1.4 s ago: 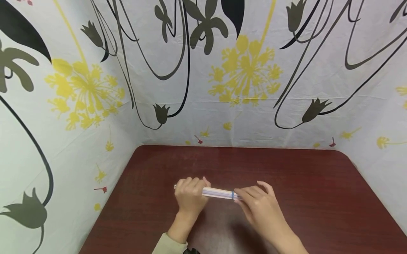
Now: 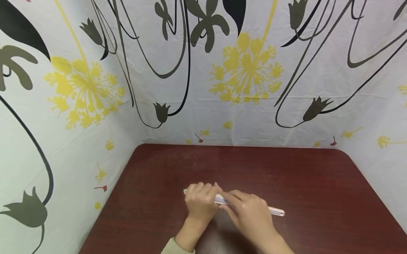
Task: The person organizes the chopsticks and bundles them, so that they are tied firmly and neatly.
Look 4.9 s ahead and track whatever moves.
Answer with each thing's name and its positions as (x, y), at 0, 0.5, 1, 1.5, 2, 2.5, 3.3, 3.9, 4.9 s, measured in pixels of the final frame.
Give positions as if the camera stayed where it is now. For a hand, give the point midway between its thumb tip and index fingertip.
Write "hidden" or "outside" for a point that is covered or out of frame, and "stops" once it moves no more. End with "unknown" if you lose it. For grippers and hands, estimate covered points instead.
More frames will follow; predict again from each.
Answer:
banded bundle of pastel chopsticks: (231, 202) (226, 197) (224, 196) (221, 193) (221, 190) (226, 187) (226, 183) (226, 182) (228, 180)
left hand: (214, 190) (210, 188) (210, 187) (206, 185) (208, 184) (216, 189) (209, 181) (209, 181) (210, 178)
right hand: (226, 198) (232, 199) (231, 195) (236, 194) (237, 190) (244, 188) (251, 185) (254, 182) (257, 181)

